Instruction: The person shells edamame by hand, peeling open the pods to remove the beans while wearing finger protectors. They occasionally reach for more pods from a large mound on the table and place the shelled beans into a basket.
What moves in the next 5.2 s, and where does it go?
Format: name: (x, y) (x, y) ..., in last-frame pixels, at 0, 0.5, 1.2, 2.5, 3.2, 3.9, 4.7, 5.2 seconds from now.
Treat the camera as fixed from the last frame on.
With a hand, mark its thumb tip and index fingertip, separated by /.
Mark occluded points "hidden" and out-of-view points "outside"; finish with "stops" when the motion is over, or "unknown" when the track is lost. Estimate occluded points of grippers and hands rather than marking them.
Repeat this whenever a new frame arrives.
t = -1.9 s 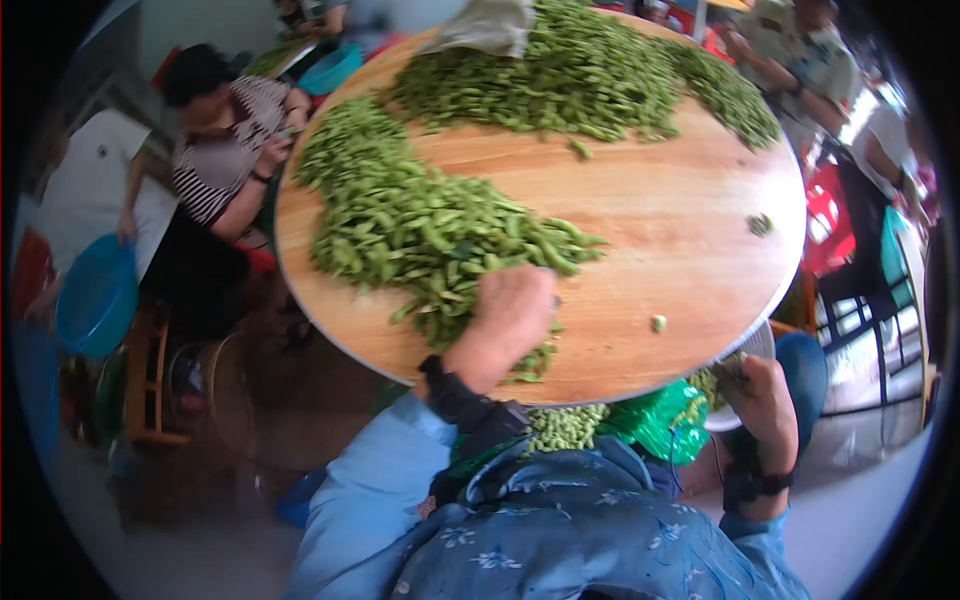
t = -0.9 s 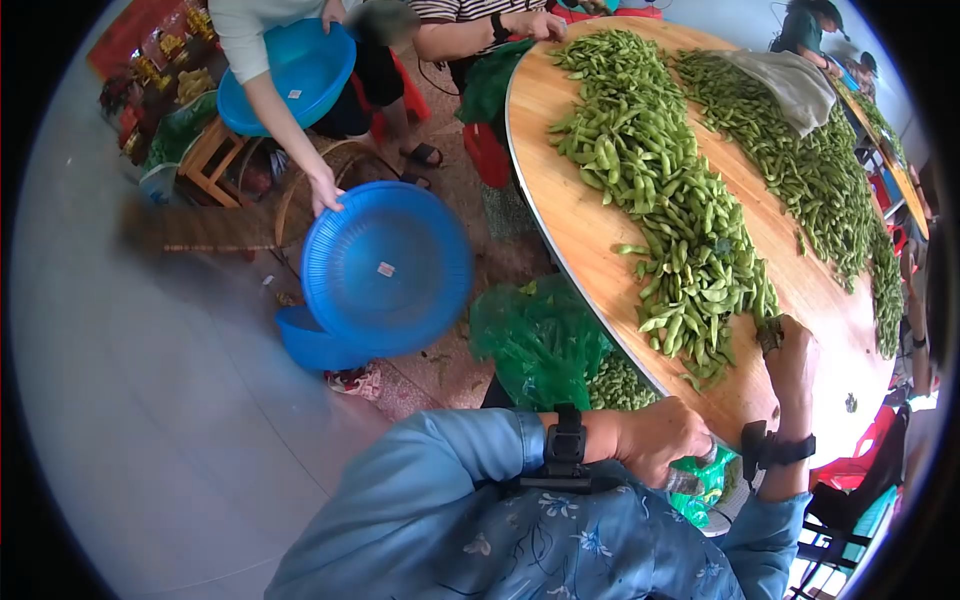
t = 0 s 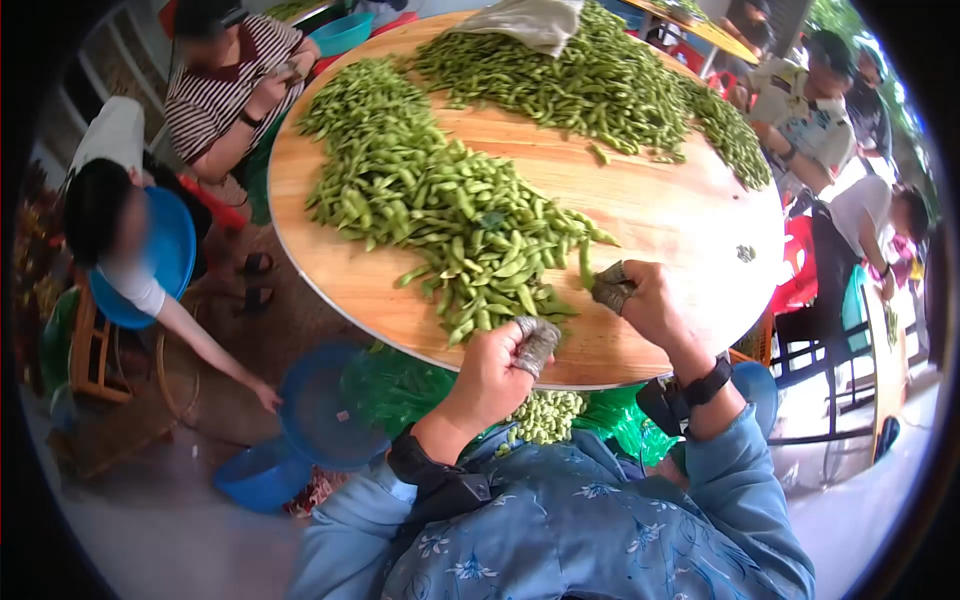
long green edamame pod: (585, 264) (581, 314) (598, 328) (605, 336) (602, 342) (592, 364) hidden hidden
left hand: (551, 342)/(554, 337) (576, 336)/(580, 323) (591, 361)/(581, 340) (588, 366)/(586, 351) (599, 366)/(592, 355) (600, 378)/(589, 364) (628, 395)/(632, 365) (604, 289)/(603, 283)
right hand: (600, 290)/(603, 284) (625, 338)/(606, 323) (630, 345)/(609, 336) (617, 350)/(601, 350) (610, 354)/(599, 356) (616, 391)/(621, 383) (717, 410)/(717, 400) (679, 378)/(675, 370)

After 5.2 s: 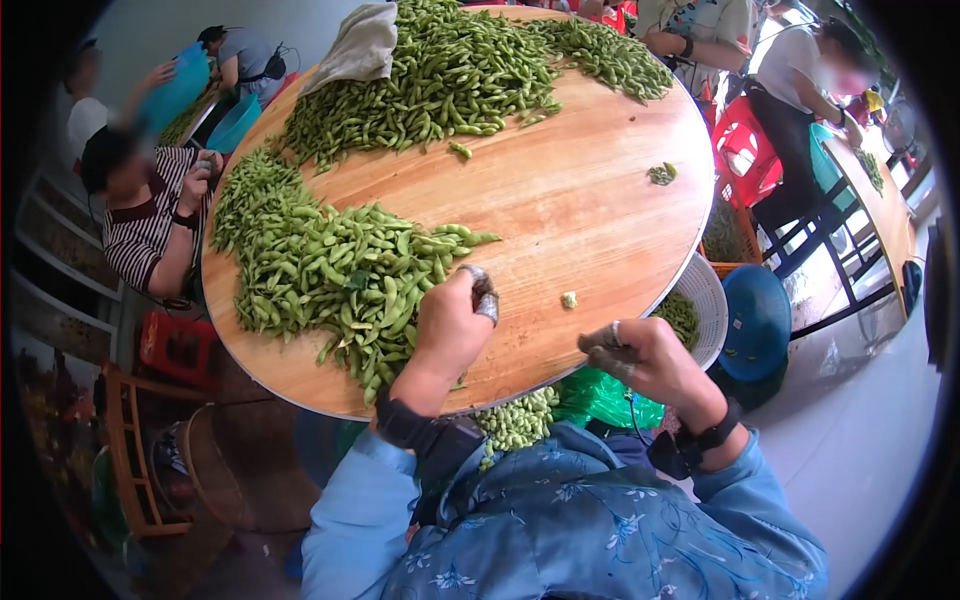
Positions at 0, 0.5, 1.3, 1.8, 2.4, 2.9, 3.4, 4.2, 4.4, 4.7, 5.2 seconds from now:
green edamame pod: hidden hidden (512, 369) (496, 368) (489, 380) (507, 384) hidden hidden hidden hidden hidden
left hand: (487, 296)/(482, 291) (499, 368)/(499, 341) (478, 402)/(484, 386) (477, 376)/(486, 380) (484, 393)/(489, 376) (499, 394)/(506, 375) (465, 371)/(467, 357) (438, 343)/(442, 332) (447, 336)/(451, 331) (453, 336)/(455, 332) (454, 341)/(454, 340)
right hand: (595, 363)/(591, 353) (512, 354)/(498, 341) (521, 367)/(511, 372) (512, 369)/(503, 366) (523, 404)/(516, 387) (530, 389)/(519, 385) (681, 310)/(674, 288) (484, 355)/(473, 314) (459, 345)/(449, 316) (473, 329)/(465, 321) (485, 347)/(471, 343)

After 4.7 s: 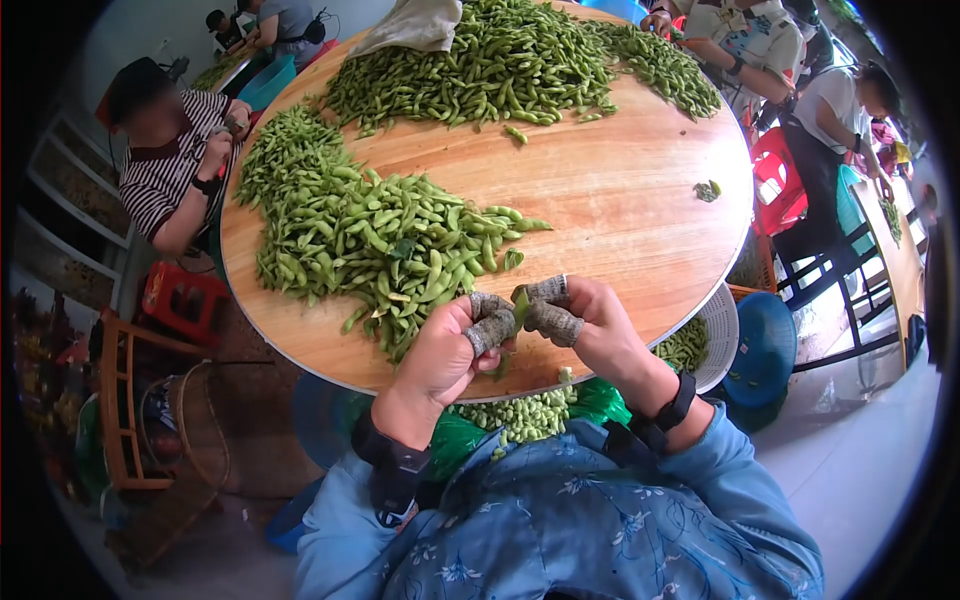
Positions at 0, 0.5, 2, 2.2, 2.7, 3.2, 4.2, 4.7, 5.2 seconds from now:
green edamame pod: (521, 307) (531, 309) (533, 355) (553, 369) (561, 354) hidden hidden hidden hidden
left hand: (507, 319)/(509, 315) (513, 323)/(512, 323) (530, 375)/(528, 356) (548, 389)/(544, 375) (553, 367)/(559, 345) (552, 413)/(560, 398) (531, 327)/(528, 322) (528, 332)/(528, 324) (533, 341)/(528, 326)
right hand: (532, 314)/(522, 304) (551, 333)/(533, 328) (546, 374)/(540, 363) (564, 387)/(559, 378) (587, 372)/(581, 361) (726, 316)/(729, 312) (565, 338)/(550, 341) (559, 331)/(550, 332) (551, 343)/(542, 338)

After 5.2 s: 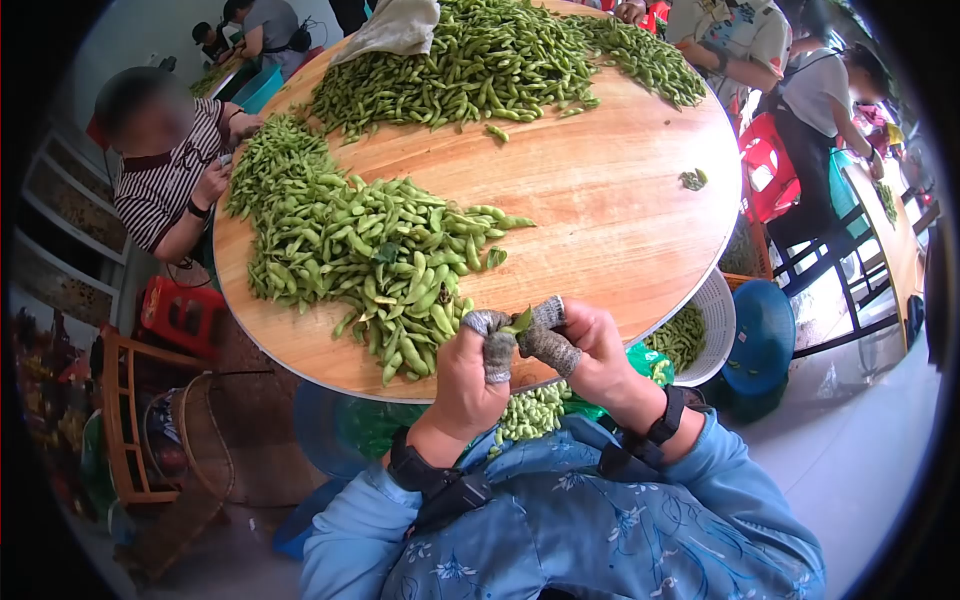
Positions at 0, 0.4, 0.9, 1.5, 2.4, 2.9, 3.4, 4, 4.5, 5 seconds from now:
green edamame pod: (522, 321) (524, 348) hidden hidden hidden hidden hidden hidden hidden hidden
green edamame pod: hidden hidden hidden hidden (518, 325) (499, 333) (502, 332) (511, 330) (517, 328) (521, 338)
left hand: (514, 338)/(509, 323) (516, 371)/(513, 353) (500, 327)/(488, 320) (495, 283)/(496, 280) (506, 321)/(501, 324) (503, 361)/(492, 347) (505, 353)/(499, 350) (485, 346)/(493, 333) (500, 349)/(504, 347) (508, 352)/(519, 349)
right hand: (532, 340)/(523, 335) (529, 366)/(529, 363) (713, 352)/(708, 336) (578, 323)/(564, 303) (532, 325)/(525, 322) (517, 340)/(501, 331) (524, 340)/(509, 333) (518, 358)/(520, 343) (528, 336)/(513, 326) (538, 340)/(516, 330)

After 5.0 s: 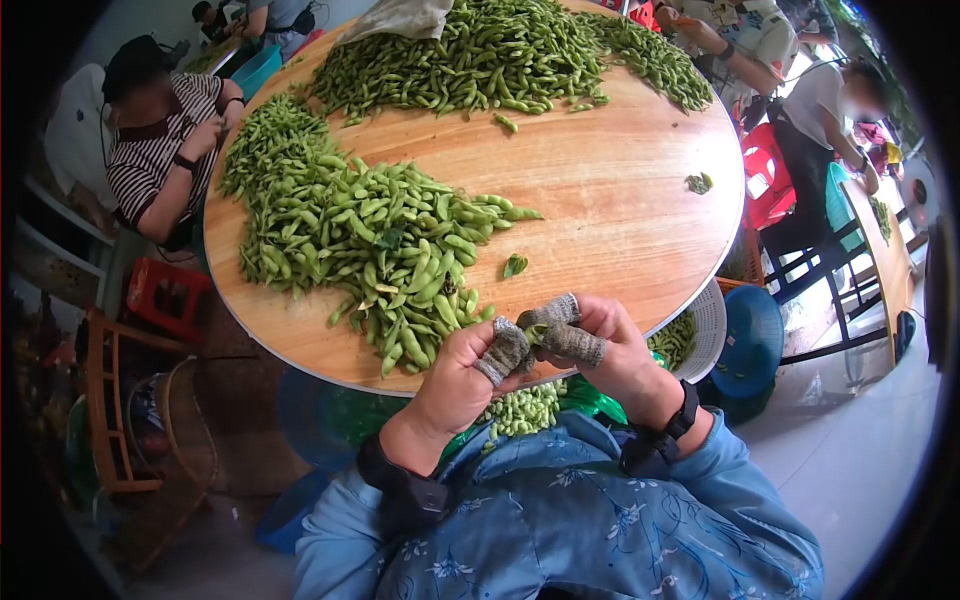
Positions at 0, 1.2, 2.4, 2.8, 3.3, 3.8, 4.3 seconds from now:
green edamame pod: hidden hidden hidden hidden (506, 321) (515, 323) (528, 325)
left hand: (520, 347)/(532, 344) (523, 353)/(519, 331) (504, 382)/(508, 367) (428, 295)/(421, 289) (498, 334)/(501, 309) (512, 347)/(497, 332) (500, 354)/(503, 344)
right hand: (554, 335)/(530, 324) (549, 334)/(530, 323) (717, 353)/(718, 315) (658, 331)/(650, 315) (530, 317)/(506, 301) (551, 329)/(534, 309) (544, 336)/(530, 332)

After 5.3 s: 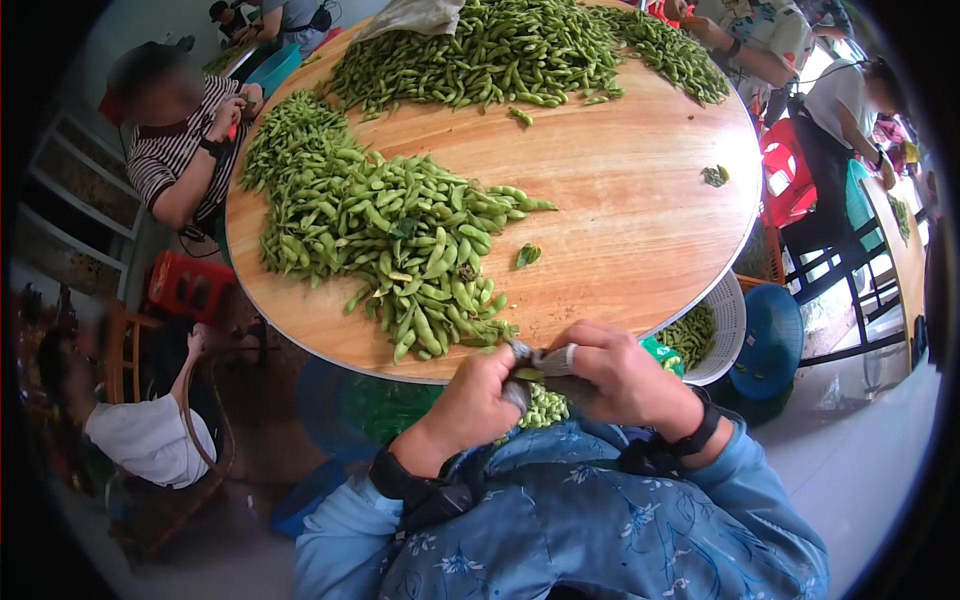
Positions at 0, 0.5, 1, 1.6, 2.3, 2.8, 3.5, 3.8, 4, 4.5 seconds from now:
green edamame pod: hidden hidden (510, 273) (542, 299) (546, 295) (551, 301) (546, 300) (545, 296) (550, 288) (538, 301)
left hand: (514, 376)/(534, 366) (441, 292)/(453, 277) (493, 288)/(484, 281) (533, 307)/(525, 296) (520, 325)/(529, 311) (537, 333)/(539, 321) (509, 310)/(529, 314) (496, 290)/(525, 310) (504, 292)/(531, 314) (532, 329)/(539, 332)
right hand: (560, 386)/(556, 369) (703, 333)/(699, 307) (541, 306)/(529, 284) (562, 299)/(545, 305) (566, 313)/(550, 317) (559, 315)/(552, 319) (553, 321)/(540, 315) (553, 318)/(540, 316) (557, 309)/(549, 311) (551, 321)/(541, 319)

